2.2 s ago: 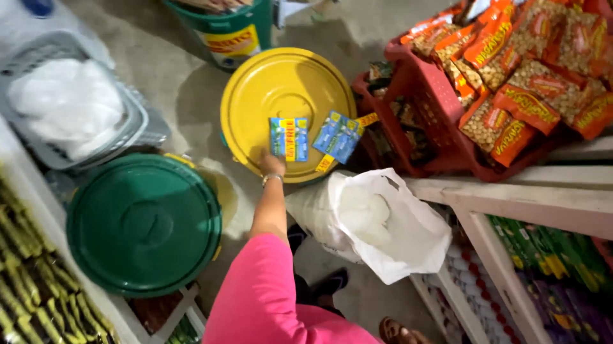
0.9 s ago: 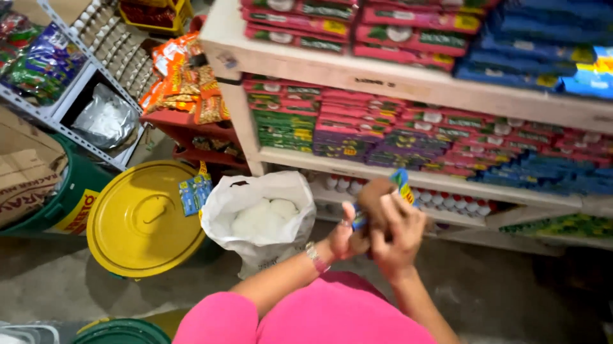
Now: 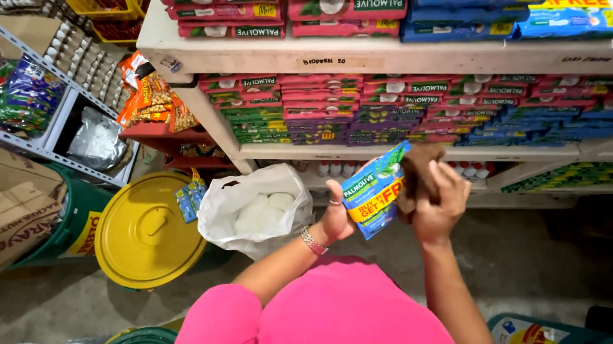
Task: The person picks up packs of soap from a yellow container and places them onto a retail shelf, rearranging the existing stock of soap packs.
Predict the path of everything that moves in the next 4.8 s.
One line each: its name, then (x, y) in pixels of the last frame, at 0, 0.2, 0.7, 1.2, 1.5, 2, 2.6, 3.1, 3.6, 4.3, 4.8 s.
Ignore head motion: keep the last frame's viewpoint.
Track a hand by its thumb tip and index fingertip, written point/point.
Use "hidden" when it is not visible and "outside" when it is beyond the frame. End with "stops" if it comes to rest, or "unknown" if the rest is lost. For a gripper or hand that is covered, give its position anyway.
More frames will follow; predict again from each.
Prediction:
blue Palmolive pack with yellow promo band: (378, 189) (382, 183) (399, 194) (370, 182) (343, 190) (346, 195) (343, 198) (340, 188) (370, 160) (344, 180) (340, 194)
brown wiping cloth: (420, 175) (359, 218) (367, 205) (344, 211) (370, 205) (378, 180) (377, 179) (392, 172) (395, 202) (356, 186) (365, 170)
left hand: (326, 182)/(378, 162) (333, 184)/(384, 173) (343, 193)/(384, 199) (318, 157)/(377, 168) (294, 157)/(347, 164) (328, 215)/(351, 178) (296, 197)/(346, 168) (286, 190)/(332, 168) (309, 172)/(329, 162) (308, 180)/(345, 167) (306, 183)/(354, 173)
right hand: (421, 188)/(426, 168) (381, 222)/(377, 206) (384, 214)/(385, 195) (360, 221)/(361, 205) (375, 217)/(373, 198) (382, 189)/(384, 170) (373, 188)/(381, 174) (396, 179)/(400, 160) (389, 197)/(406, 179) (366, 194)/(359, 173) (381, 181)/(382, 162)

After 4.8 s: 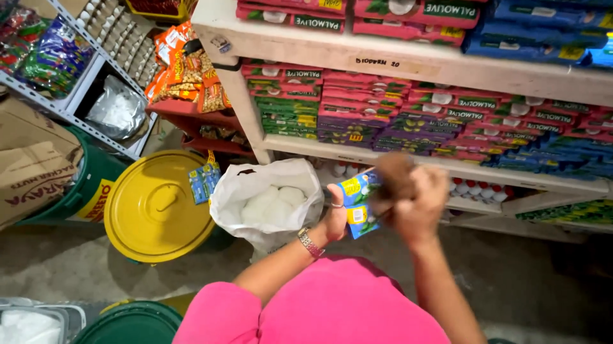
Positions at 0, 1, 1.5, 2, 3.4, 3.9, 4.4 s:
blue Palmolive pack with yellow promo band: (362, 201) (369, 187) (377, 190) (381, 191) (389, 163) (430, 113) outside
brown wiping cloth: (393, 180) (370, 208) (351, 218) (351, 215) hidden hidden (530, 43)
left hand: (329, 186)/(378, 181) (319, 183)/(356, 175) (324, 183)/(361, 177) (329, 191)/(361, 189) (359, 161)/(340, 115) (381, 153)/(407, 135) outside
right hand: (408, 194)/(412, 175) (383, 215)/(386, 200) (365, 224)/(371, 210) (365, 219)/(370, 203) unknown

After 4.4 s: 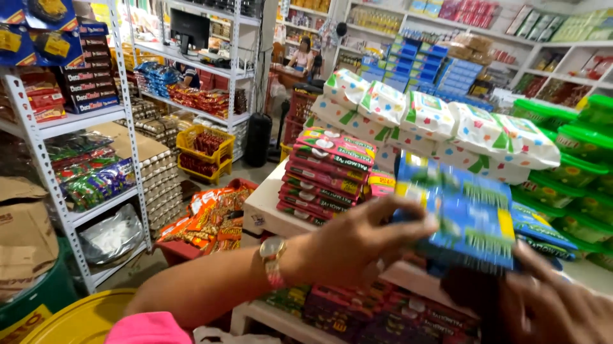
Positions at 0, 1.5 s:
blue Palmolive pack with yellow promo band: (454, 212) (418, 187)
left hand: (404, 253)/(430, 228) (394, 206)/(393, 190)
right hand: (520, 285)/(526, 280) outside/(605, 309)

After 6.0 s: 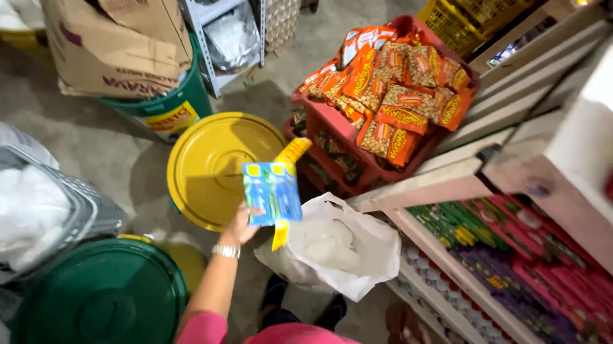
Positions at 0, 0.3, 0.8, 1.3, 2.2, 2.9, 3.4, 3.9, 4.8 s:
blue Palmolive pack with loose promo strip: (272, 193) (342, 253) (425, 291) (415, 305) (415, 299) (405, 293) (418, 318) (405, 300) (409, 291)
brown wiping cloth: (402, 325) (425, 316) (374, 317) (370, 332) (390, 339) (405, 331) outside outside (390, 335)
left hand: (261, 211)/(266, 194) (293, 221)/(337, 231) (377, 249)/(418, 292) (378, 258)/(421, 306) (385, 282)/(411, 299) (368, 274)/(391, 283) (387, 320)/(414, 285) (377, 276)/(398, 276) (379, 283)/(404, 291)
right hand: (395, 327)/(399, 308) (425, 325)/(456, 306) (385, 334)/(391, 315) (389, 342)/(395, 329) outside/(411, 339) outside/(423, 334) outside/(429, 322) outside outside/(420, 330)

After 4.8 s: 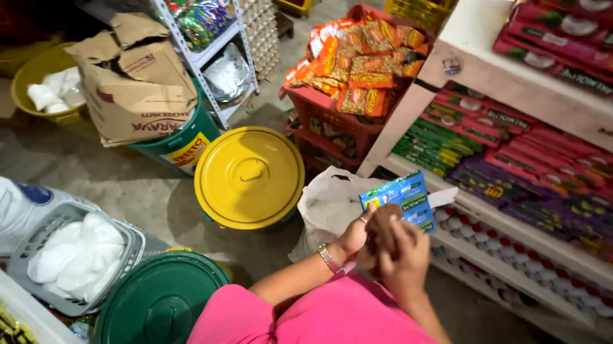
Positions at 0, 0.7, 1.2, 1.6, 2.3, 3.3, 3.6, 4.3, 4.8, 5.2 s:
blue Palmolive pack with loose promo strip: (397, 206) (454, 245) (486, 261) (482, 258) (477, 266) (417, 238) (418, 239) (415, 215) (414, 222) (420, 226)
brown wiping cloth: (382, 232) (484, 241) (544, 250) (501, 255) (503, 230) (450, 226) (467, 213) (450, 231) (447, 235) (456, 242)
left hand: (370, 205)/(395, 210) (430, 227)/(453, 232) (456, 238)/(481, 254) (450, 233)/(480, 262) (453, 221)/(497, 247) (422, 252)/(438, 225) (420, 249)/(433, 219) (400, 214)/(413, 203) (403, 228)/(413, 215) (404, 224)/(417, 221)
right hand: (394, 243)/(402, 217) (477, 250)/(486, 229) (535, 251)/(554, 236) (505, 269)/(516, 248) (504, 241)/(512, 220) (458, 224)/(470, 206) (464, 213)/(482, 196) (447, 239)/(462, 219) (450, 245)/(463, 226) (452, 249)/(472, 233)

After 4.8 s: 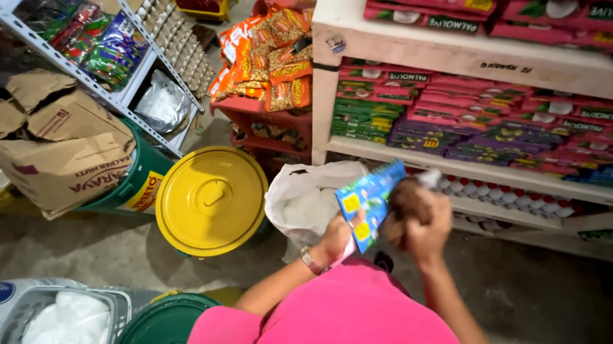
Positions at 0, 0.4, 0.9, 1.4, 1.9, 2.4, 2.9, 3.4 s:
blue Palmolive pack with loose promo strip: (374, 204) (381, 206) (373, 199) (388, 212) (388, 205) (390, 202) (394, 203) (391, 194)
brown wiping cloth: (406, 206) (416, 211) (440, 202) (422, 267) (417, 251) (419, 253) (421, 257) (418, 253)
left hand: (365, 214)/(372, 197) (365, 208)/(378, 200) (363, 215)/(366, 192) (361, 213)/(371, 200) (358, 218)/(351, 205) (357, 207)/(357, 199) (345, 204)/(352, 203) (334, 209)/(343, 196)
right hand: (411, 215)/(417, 194) (415, 218)/(426, 199) (445, 204)/(450, 191) (430, 246)/(415, 228) (422, 230)/(414, 222) (424, 230)/(415, 221) (427, 230)/(418, 221) (425, 223)/(418, 215)

